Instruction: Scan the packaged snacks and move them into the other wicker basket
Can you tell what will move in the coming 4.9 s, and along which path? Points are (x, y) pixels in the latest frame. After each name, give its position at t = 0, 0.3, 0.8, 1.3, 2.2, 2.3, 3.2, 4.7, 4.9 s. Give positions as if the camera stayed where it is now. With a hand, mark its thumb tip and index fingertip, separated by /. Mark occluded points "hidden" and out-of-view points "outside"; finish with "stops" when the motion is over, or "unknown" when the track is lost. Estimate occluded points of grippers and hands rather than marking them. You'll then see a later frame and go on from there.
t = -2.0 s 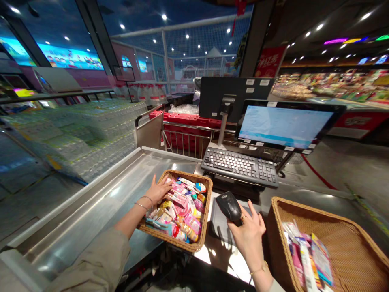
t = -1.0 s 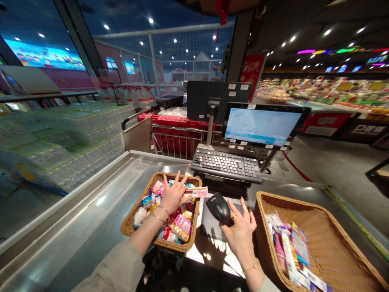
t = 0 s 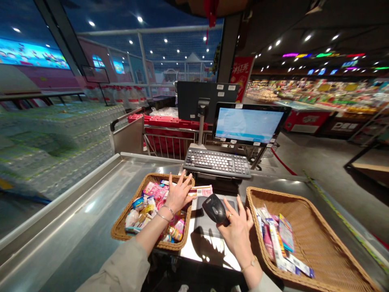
black handheld barcode scanner: (215, 209) (218, 209) (220, 210) (225, 211) (263, 220) (267, 221) (321, 248) (233, 202) (221, 200)
long pink and white snack box: (202, 191) (204, 191) (206, 191) (211, 190) (243, 197) (247, 198) (281, 217) hidden hidden
left hand: (196, 196)/(194, 188) (198, 196)/(196, 188) (200, 195)/(198, 188) (205, 196)/(202, 187) (236, 200)/(234, 189) (239, 201)/(239, 190) (266, 215)/(272, 206) (190, 196)/(194, 188) (177, 197)/(181, 188)
right hand: (223, 222)/(219, 215) (225, 221)/(221, 215) (227, 223)/(222, 216) (232, 224)/(228, 216) (265, 231)/(269, 219) (268, 232)/(274, 221) (319, 258)/(324, 255) (232, 212)/(235, 205) (222, 209)/(225, 203)

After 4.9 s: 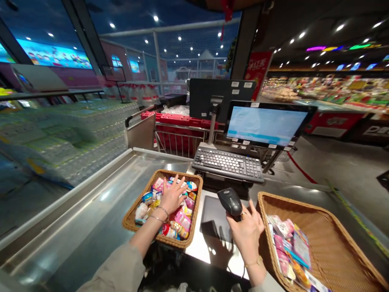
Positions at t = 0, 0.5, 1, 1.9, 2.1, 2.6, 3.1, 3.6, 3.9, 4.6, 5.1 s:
black handheld barcode scanner: (230, 203) (218, 201) (221, 202) (219, 202) (221, 203) (219, 204) (219, 205) (218, 208) (212, 210) stops
slim white and purple snack packet: hidden hidden (179, 186) (179, 186) (179, 186) (180, 186) (188, 187) (195, 195) stops
left hand: (185, 195)/(189, 186) (168, 196)/(172, 188) (180, 202)/(184, 198) (178, 204)/(180, 198) (175, 202)/(176, 198) (171, 186)/(173, 186) (176, 180)/(178, 181) (189, 193)/(188, 194) stops
right hand: (231, 213)/(234, 207) (218, 211)/(220, 207) (221, 212)/(223, 206) (221, 214)/(221, 206) (222, 215)/(222, 208) (221, 216)/(220, 208) (223, 218)/(221, 211) (223, 221)/(220, 215) (218, 223)/(215, 218) stops

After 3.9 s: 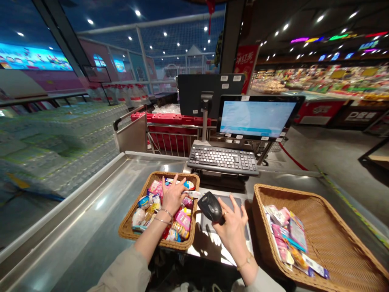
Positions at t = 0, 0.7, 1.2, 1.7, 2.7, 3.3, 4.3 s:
black handheld barcode scanner: (210, 208) (210, 208) (210, 209) (218, 206) (269, 215) (302, 231) (336, 254)
slim white and purple snack packet: (194, 195) (194, 194) (195, 193) (198, 190) (245, 189) (272, 198) (298, 218)
left hand: (187, 193)/(187, 193) (186, 192)/(187, 193) (186, 192)/(188, 192) (188, 188)/(190, 190) (229, 182)/(230, 183) (253, 187)/(254, 188) (285, 209)/(287, 198)
right hand: (218, 220)/(214, 215) (218, 220)/(213, 213) (218, 222)/(212, 214) (225, 219)/(221, 213) (274, 229)/(274, 214) (300, 241)/(307, 233) (333, 266)/(339, 258)

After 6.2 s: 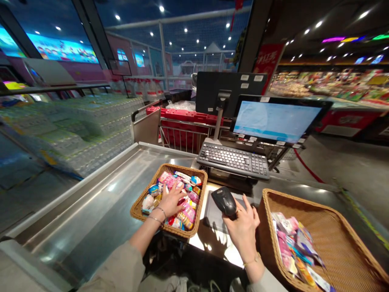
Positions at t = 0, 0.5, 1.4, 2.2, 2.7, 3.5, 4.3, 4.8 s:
bright pink snack packet: (188, 213) (188, 213) (188, 213) (190, 198) (189, 198) (190, 193) (197, 180) (206, 180)
left hand: (184, 206)/(187, 196) (192, 214)/(188, 206) (189, 214)/(188, 204) (187, 197)/(183, 196) (182, 207)/(191, 196) (185, 194)/(187, 193) (192, 183)/(196, 179) (201, 182)/(205, 179)

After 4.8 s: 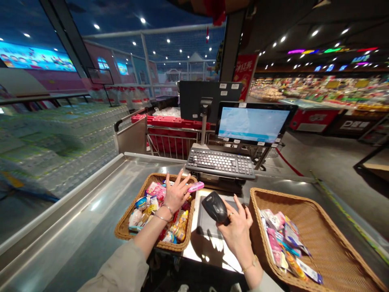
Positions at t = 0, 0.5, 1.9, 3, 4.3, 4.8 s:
black handheld barcode scanner: (215, 208) (216, 209) (226, 211) (282, 232) (288, 225) (250, 209)
bright pink snack packet: (195, 187) (197, 187) (205, 186) (247, 196) hidden (302, 240)
left hand: (190, 191)/(194, 187) (192, 190)/(196, 186) (199, 190)/(203, 186) (247, 198)/(251, 194) (241, 195)/(249, 189) (211, 195)/(216, 187)
right hand: (223, 221)/(218, 214) (225, 223)/(219, 214) (233, 226)/(229, 215) (284, 245)/(289, 230) (284, 233)/(292, 228) (249, 220)/(253, 211)

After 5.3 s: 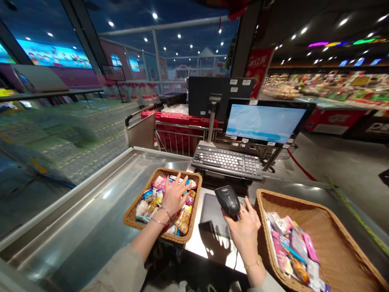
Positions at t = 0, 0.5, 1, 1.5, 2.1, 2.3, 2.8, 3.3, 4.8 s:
black handheld barcode scanner: (228, 201) (216, 199) (214, 199) (214, 201) (218, 201) (217, 201) (213, 205) (212, 207) (219, 208)
small yellow snack packet: hidden (179, 215) (179, 215) (179, 215) (181, 211) (180, 197) (185, 188) (189, 185) (195, 184)
left hand: (187, 193)/(193, 184) (168, 197)/(172, 189) (176, 217)/(178, 211) (180, 229)/(180, 223) (179, 215)/(176, 213) (180, 199)/(176, 201) (184, 192)/(182, 193) (188, 190)/(187, 193) (192, 189)/(192, 191)
right hand: (226, 209)/(229, 206) (215, 210)/(218, 205) (213, 209)/(215, 204) (213, 211)/(215, 205) (218, 210)/(219, 206) (217, 212)/(218, 205) (216, 215)/(215, 213) (217, 219)/(214, 214) (225, 220)/(223, 214)

